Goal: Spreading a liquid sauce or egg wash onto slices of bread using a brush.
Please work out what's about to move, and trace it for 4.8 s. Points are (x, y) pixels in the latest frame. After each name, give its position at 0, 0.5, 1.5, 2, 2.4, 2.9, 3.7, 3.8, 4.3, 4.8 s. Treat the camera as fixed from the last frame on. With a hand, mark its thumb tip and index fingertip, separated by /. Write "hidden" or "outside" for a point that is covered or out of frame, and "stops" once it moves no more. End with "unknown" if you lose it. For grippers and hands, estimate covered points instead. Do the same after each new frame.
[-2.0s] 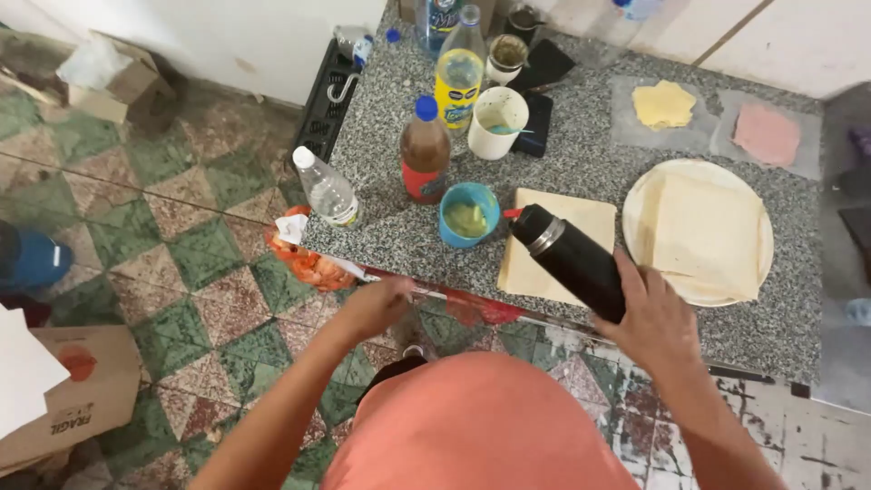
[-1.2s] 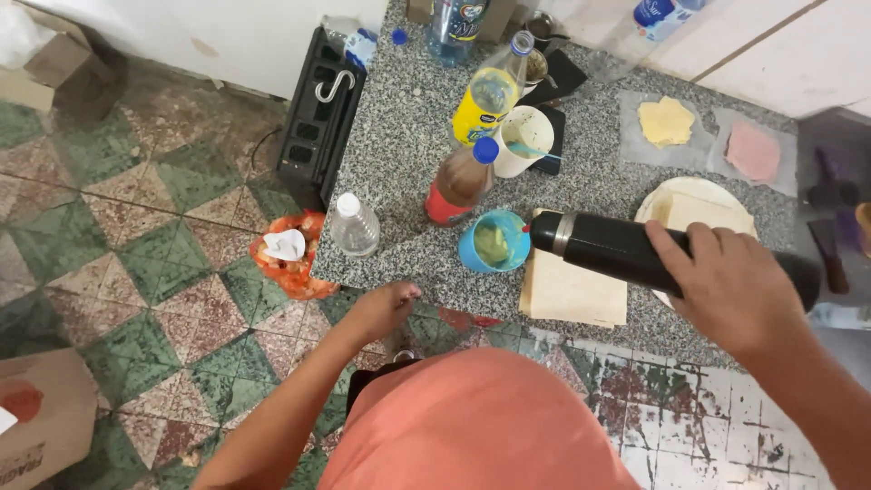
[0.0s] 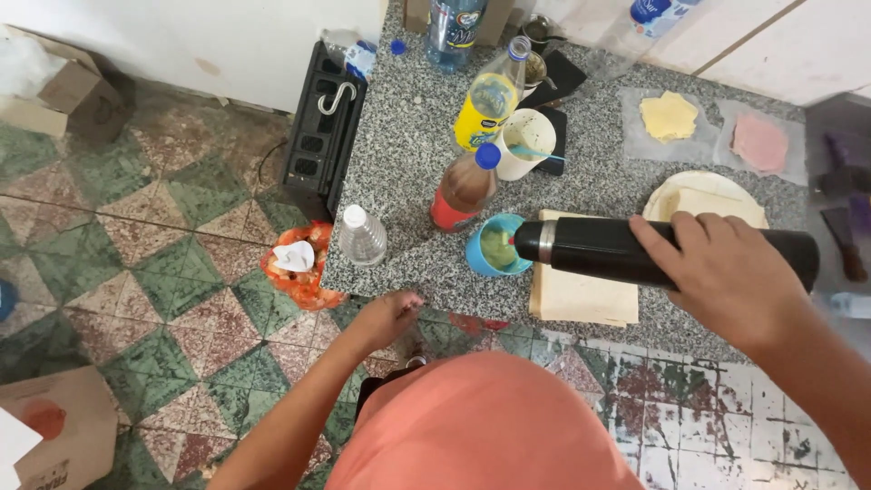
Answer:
black thermos with red spout: (646, 253) (675, 246) (690, 235) (685, 236) (679, 237) (680, 237) (662, 263) (657, 265) (586, 288) (569, 302)
left hand: (415, 314)/(423, 307) (411, 317)/(418, 313) (407, 318)/(416, 316) (409, 319)/(417, 312) (408, 321)/(416, 313) (408, 321)/(417, 316) (411, 323)/(418, 318) (411, 322)/(420, 317) (421, 322)/(430, 315) (555, 355)/(554, 257)
right hand: (666, 289)/(637, 218) (692, 281)/(664, 211) (749, 262)/(710, 195) (740, 259)/(698, 192) (737, 259)/(687, 192) (738, 255)/(686, 189) (681, 304)/(661, 226) (673, 306)/(653, 228) (596, 345)/(630, 282) (529, 352)/(583, 291)

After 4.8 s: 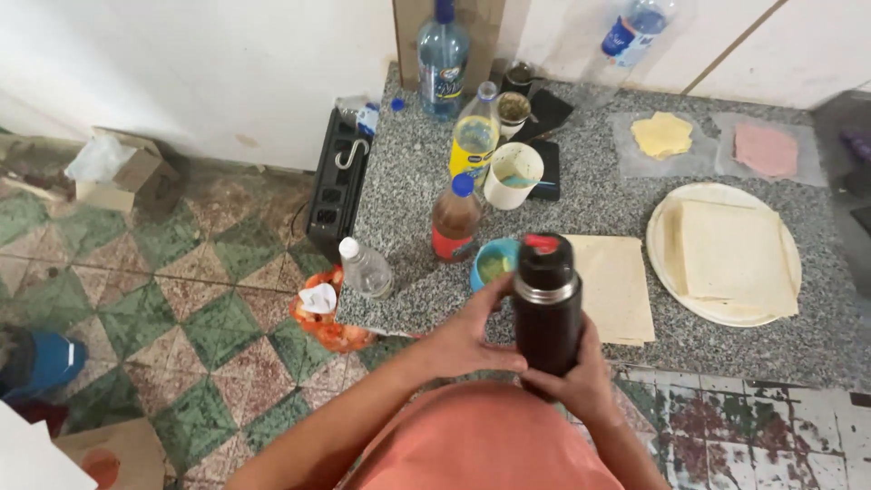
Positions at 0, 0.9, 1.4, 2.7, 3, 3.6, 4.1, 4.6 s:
black thermos with red spout: (547, 316) (380, 139) (398, 156) stops
blue plastic cup: (494, 267) (494, 267) (494, 267) (503, 272) (506, 271) (489, 290) stops
metal fork: hidden hidden hidden hidden (612, 256) (515, 285) (509, 288) (498, 282)
left hand: (526, 364)/(523, 273) (397, 166)/(372, 105) (406, 186)/(384, 137) (520, 300)/(480, 251) (523, 302)/(491, 254) (494, 322)/(475, 267) (493, 330)/(477, 267) (485, 328)/(474, 271)
right hand: (524, 372)/(575, 309) (621, 390)/(637, 355) (646, 296)/(649, 266) (652, 159)/(672, 148) (620, 259)/(621, 253) (508, 288)/(511, 286) (501, 289)/(501, 291) (493, 282)/(489, 281)

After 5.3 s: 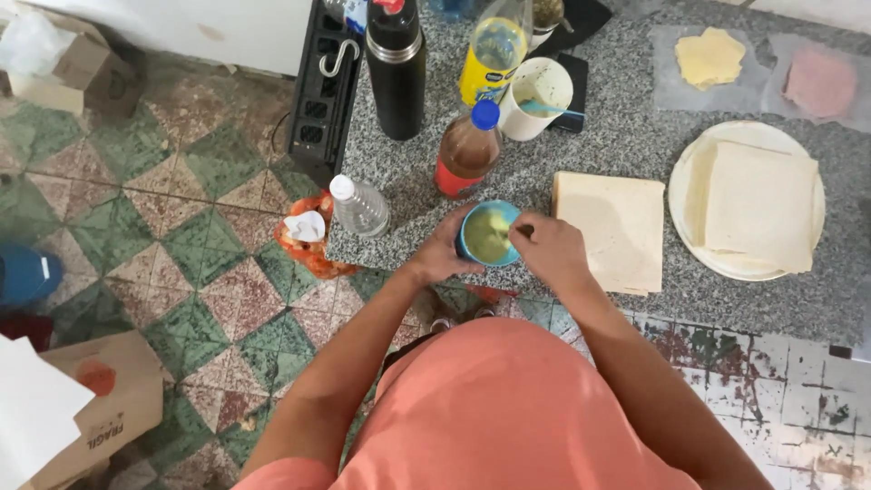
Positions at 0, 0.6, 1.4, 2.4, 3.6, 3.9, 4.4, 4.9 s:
blue plastic cup: (489, 234) (490, 235) (505, 231) (508, 249) (670, 294) (706, 299) (716, 302) (716, 304)
metal fork: (517, 230) (519, 232) (522, 234) (540, 249) (712, 310) (749, 303) (763, 317) (755, 323)
left hand: (485, 275)/(480, 210) (483, 276)/(481, 212) (495, 254)/(491, 208) (491, 235)/(499, 209) (651, 283)/(658, 258) (692, 285)/(698, 259) (698, 287)/(705, 263) (703, 286)/(710, 264)
right hand: (511, 230)/(512, 232) (511, 234)/(510, 232) (517, 232)/(515, 229) (540, 257)/(532, 247) (718, 311)/(700, 300) (753, 304)/(734, 297) (764, 322)/(745, 314) (763, 331)/(748, 327)

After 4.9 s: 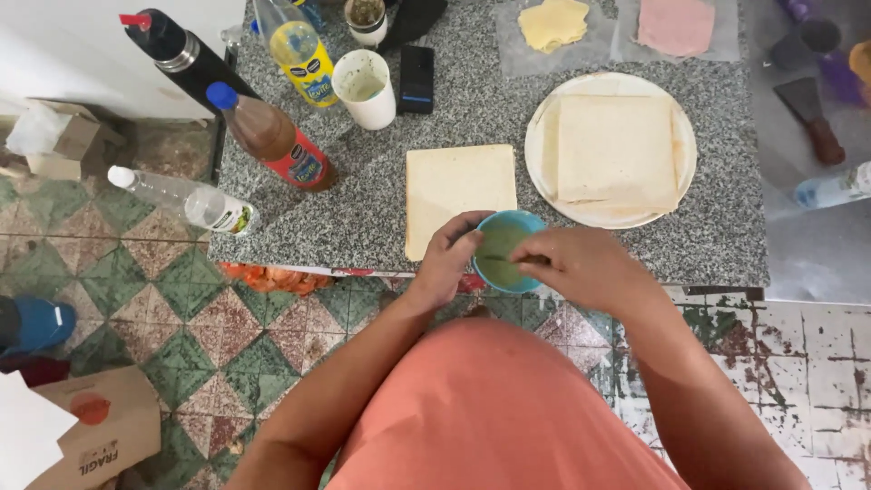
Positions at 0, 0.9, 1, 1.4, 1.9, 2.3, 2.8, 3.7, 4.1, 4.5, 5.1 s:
blue plastic cup: (510, 250) (477, 249) (448, 247) (380, 245) (341, 234) stops
metal fork: (517, 259) (506, 251) (468, 249) (393, 253) (359, 230) (354, 226) (343, 234) (345, 228) (343, 225) (332, 226) (330, 233)
left hand: (483, 233)/(494, 212) (449, 239)/(455, 211) (417, 238)/(424, 216) (351, 234)/(357, 218) (317, 218)/(329, 206) (318, 212)/(328, 198) (308, 204)/(325, 196) (316, 210)/(330, 200) stops
right hand: (516, 263)/(520, 265) (506, 254)/(502, 252) (477, 250)/(465, 247) (393, 257)/(389, 250) (364, 236)/(363, 230) (355, 230)/(361, 228) (341, 236)/(347, 235) (343, 232)/(349, 228) (343, 237)/(350, 236) (336, 238)/(344, 242) (326, 235)/(339, 237)

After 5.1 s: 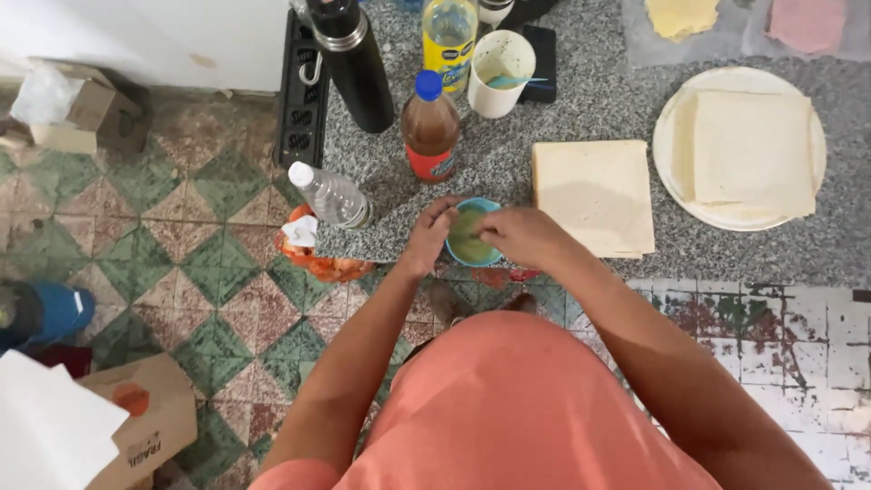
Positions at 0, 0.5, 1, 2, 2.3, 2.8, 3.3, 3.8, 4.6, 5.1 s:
metal fork: (478, 234) (474, 222) (487, 227) (493, 230) (490, 241) (481, 220) (492, 221) (494, 226) (495, 225) (490, 237)
right hand: (478, 237)/(485, 238) (486, 239)/(481, 241) (483, 232)/(492, 235) (499, 235)/(496, 232) (492, 240)/(489, 238) (488, 236)/(484, 237) (493, 227)/(498, 228) (491, 228)/(500, 230) (496, 228)/(502, 229) (488, 239)/(490, 237)

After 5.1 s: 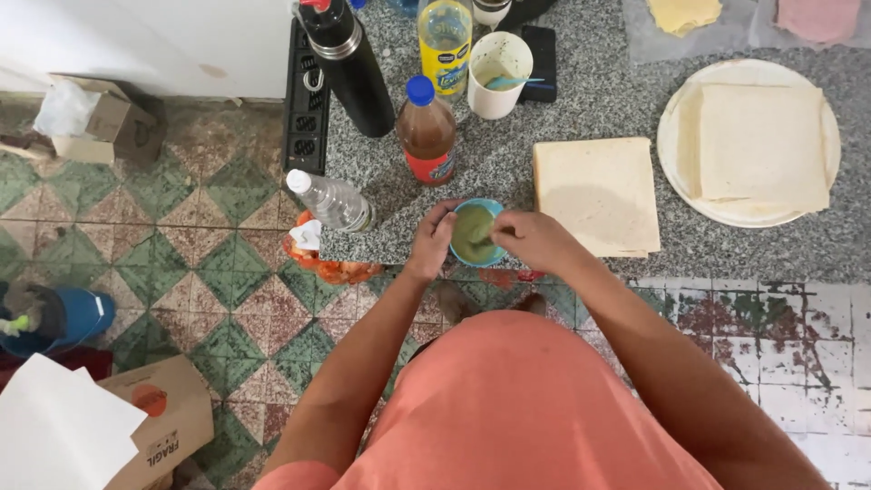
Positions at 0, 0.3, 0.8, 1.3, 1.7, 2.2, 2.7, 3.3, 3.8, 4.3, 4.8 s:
metal fork: (493, 237) (497, 227) (486, 229) (483, 221) (485, 228) (500, 230) (497, 230) (499, 224) (503, 228) stops
right hand: (490, 239)/(493, 236) (496, 230)/(503, 232) (486, 230)/(484, 231) (497, 237)/(495, 238) (483, 234)/(489, 236) (497, 234)/(510, 236) (492, 228)/(494, 229) (501, 230)/(498, 225) (501, 234)/(501, 229) (501, 230)/(501, 224) (508, 236)/(509, 234)

